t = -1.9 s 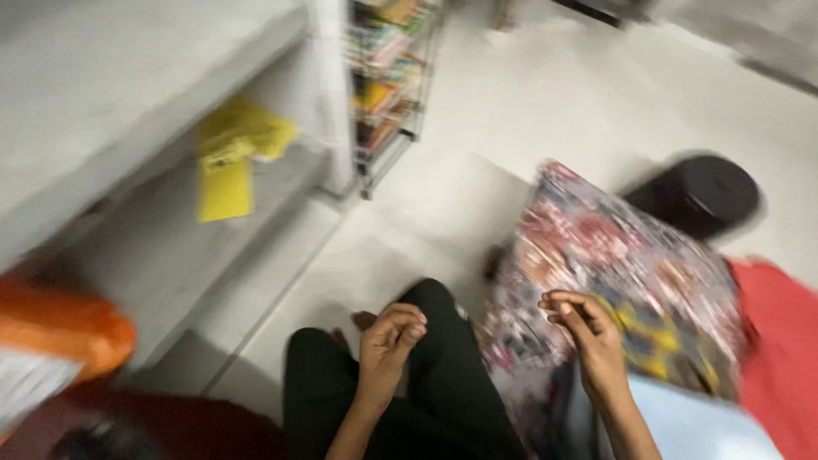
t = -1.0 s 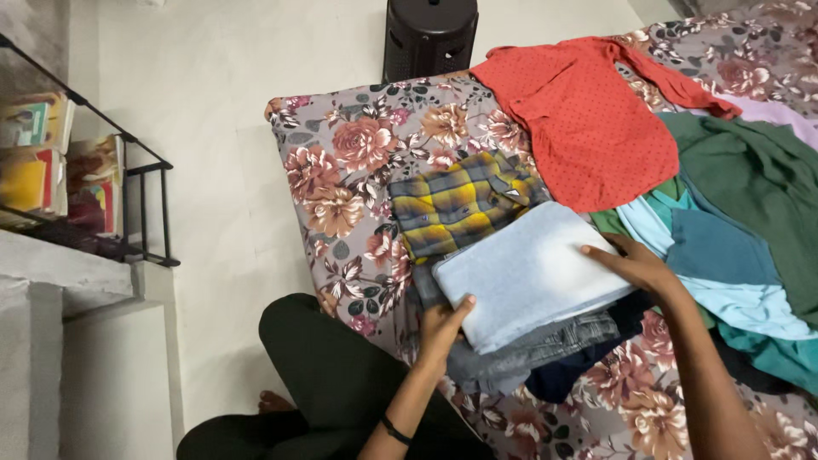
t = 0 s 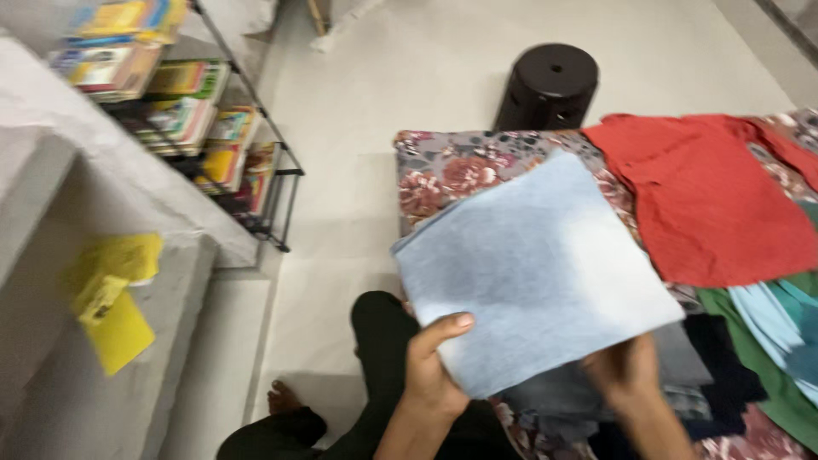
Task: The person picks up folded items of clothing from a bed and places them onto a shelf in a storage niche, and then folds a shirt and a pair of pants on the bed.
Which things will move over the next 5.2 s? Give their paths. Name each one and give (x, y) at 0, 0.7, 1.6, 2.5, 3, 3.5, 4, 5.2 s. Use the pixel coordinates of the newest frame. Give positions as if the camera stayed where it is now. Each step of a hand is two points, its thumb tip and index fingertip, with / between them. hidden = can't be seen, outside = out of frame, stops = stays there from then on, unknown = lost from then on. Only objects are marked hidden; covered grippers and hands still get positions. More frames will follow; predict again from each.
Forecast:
folded light blue faded jeans: (534, 272) outside outside outside stops
folded grey jeans: (575, 390) (575, 390) (575, 390) (575, 390) (575, 390) (590, 346) (590, 340) (589, 328)
left hand: (464, 319)/(479, 294) outside outside outside (437, 375)/(447, 366) (524, 357)/(504, 340) (530, 353)/(514, 327) (506, 342)/(509, 323)
right hand: (635, 300)/(598, 289) (117, 399)/(108, 396) outside (94, 404)/(73, 390) (609, 329)/(620, 305) (649, 343)/(695, 320) (653, 354)/(692, 330) (696, 346)/(693, 349)

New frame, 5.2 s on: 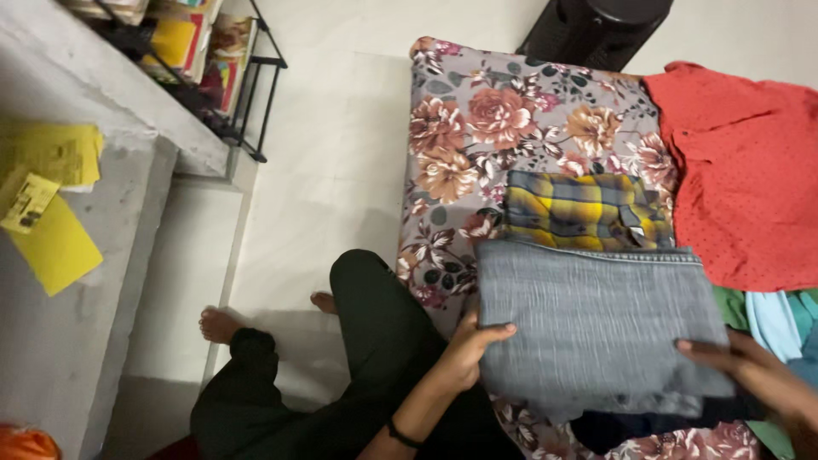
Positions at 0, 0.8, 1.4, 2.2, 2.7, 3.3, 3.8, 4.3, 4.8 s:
folded grey jeans: (598, 326) (439, 175) (194, 219) outside hidden hidden hidden hidden outside
folded plain slate-blue garment: hidden (548, 298) (548, 298) (548, 298) (548, 298) (559, 292) (557, 289) (498, 272) (81, 315)
left hand: (511, 334)/(515, 309) (346, 199)/(353, 180) (105, 272)/(58, 251) outside (316, 328)/(308, 301) (501, 310)/(488, 286) (492, 312)/(481, 286) (386, 251)/(419, 239) outside/(42, 394)
right hand: (693, 351)/(685, 349) (531, 172)/(525, 155) (276, 172)/(272, 160) outside (469, 291)/(464, 279) (598, 316)/(632, 319) (602, 317)/(620, 292) (565, 278)/(561, 253) (99, 185)/(70, 157)

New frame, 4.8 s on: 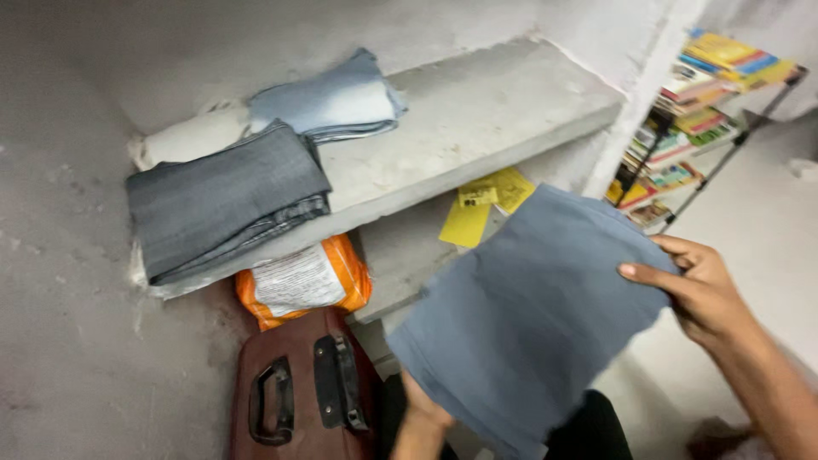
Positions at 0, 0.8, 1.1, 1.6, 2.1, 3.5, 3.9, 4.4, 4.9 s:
folded plain slate-blue garment: (537, 313) (372, 125) (376, 124) (375, 141) stops
yellow and grey plaid shirt: outside outside outside outside outside outside outside (707, 416) (477, 64)
left hand: (382, 328)/(435, 310) (349, 141)/(318, 114) (380, 159)/(361, 134) (376, 153)/(364, 134) (469, 249)/(457, 231) outside outside (601, 385)/(591, 360) (421, 92)/(409, 77)
right hand: (627, 273)/(621, 247) (435, 139)/(447, 107) (409, 147)/(411, 122) (430, 171)/(432, 143) outside outside outside outside/(780, 457) (543, 82)/(550, 60)

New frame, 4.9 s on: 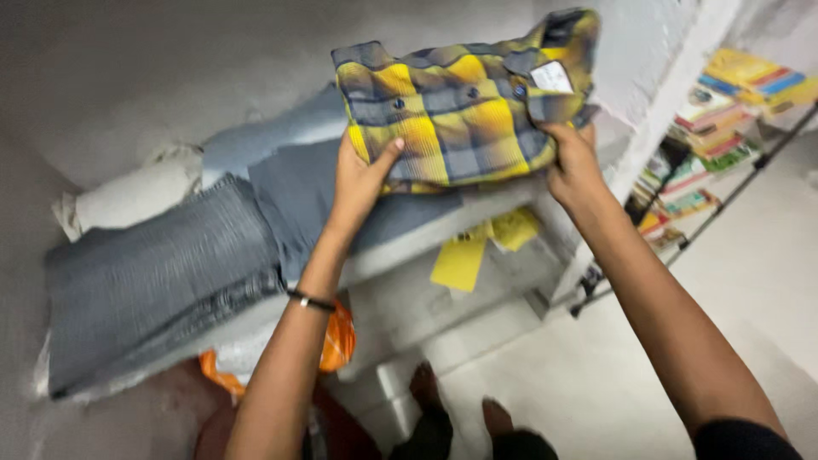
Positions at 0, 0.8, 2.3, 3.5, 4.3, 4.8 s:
yellow and grey plaid shirt: (463, 112) (414, 113) hidden (404, 118) stops
red, purple and white patchwork cloth: outside outside outside outside (464, 169) (473, 167)
left hand: (400, 142)/(387, 124) (405, 143)/(396, 127) outside outside (434, 168)/(428, 155) (441, 296)/(430, 270)
right hand: (541, 126)/(550, 100) (465, 135)/(468, 113) outside outside (487, 159)/(487, 142) outside

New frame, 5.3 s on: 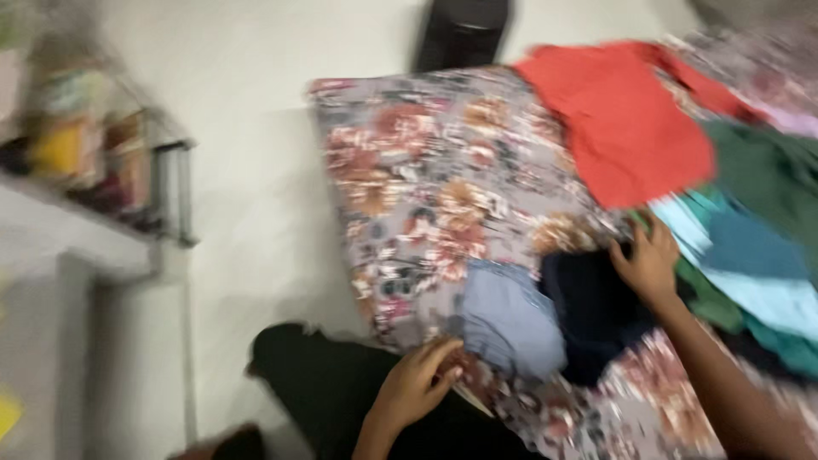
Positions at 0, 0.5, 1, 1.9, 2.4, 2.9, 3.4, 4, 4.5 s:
folded black garment: (598, 294) (611, 274) (610, 276) (621, 306) (412, 383) outside outside stops
speckled dark denim garment: (565, 282) (565, 282) (565, 282) (565, 282) hidden hidden hidden hidden (595, 289)
left hand: (455, 368)/(453, 339) (540, 356)/(535, 337) (471, 314)/(474, 307) (491, 335)/(488, 320) (391, 415)/(397, 357) outside outside (136, 407)/(116, 385) (481, 394)/(485, 372)
right hand: (611, 240)/(632, 215) (632, 276)/(662, 256) (622, 277)/(645, 233) (656, 317)/(619, 278) (430, 380)/(371, 357) outside outside (319, 256)/(306, 249) (628, 279)/(662, 246)

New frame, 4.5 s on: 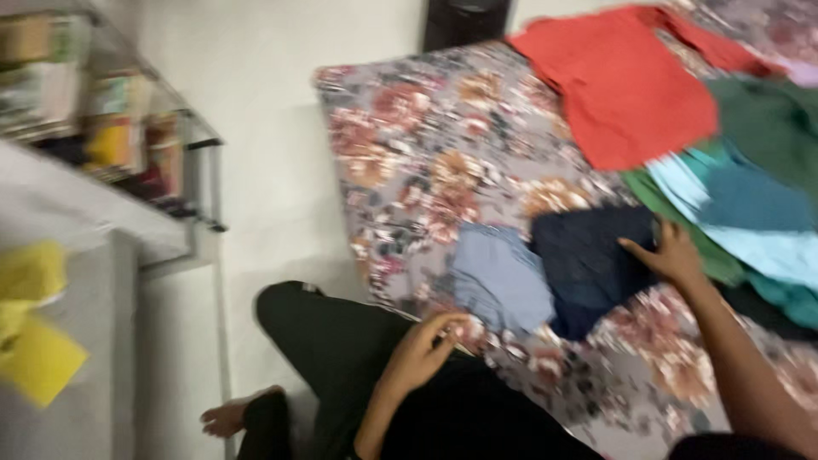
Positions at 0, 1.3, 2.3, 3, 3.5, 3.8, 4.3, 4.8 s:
speckled dark denim garment: (591, 256) (540, 229) outside outside outside stops
small pale blue lace-trimmed garment: (501, 279) (501, 279) (501, 279) (501, 279) (501, 279) (501, 279) (490, 275) (484, 282)
left hand: (459, 337)/(466, 320) (441, 278)/(434, 253) outside outside (227, 386)/(240, 379) (371, 339)/(378, 329) (473, 298)/(463, 274) (458, 295)/(440, 266)
right hand: (623, 244)/(660, 211) (600, 249)/(568, 207) outside outside (354, 239)/(353, 226) (564, 235)/(596, 215) (514, 295)/(523, 267) (499, 292)/(474, 230)

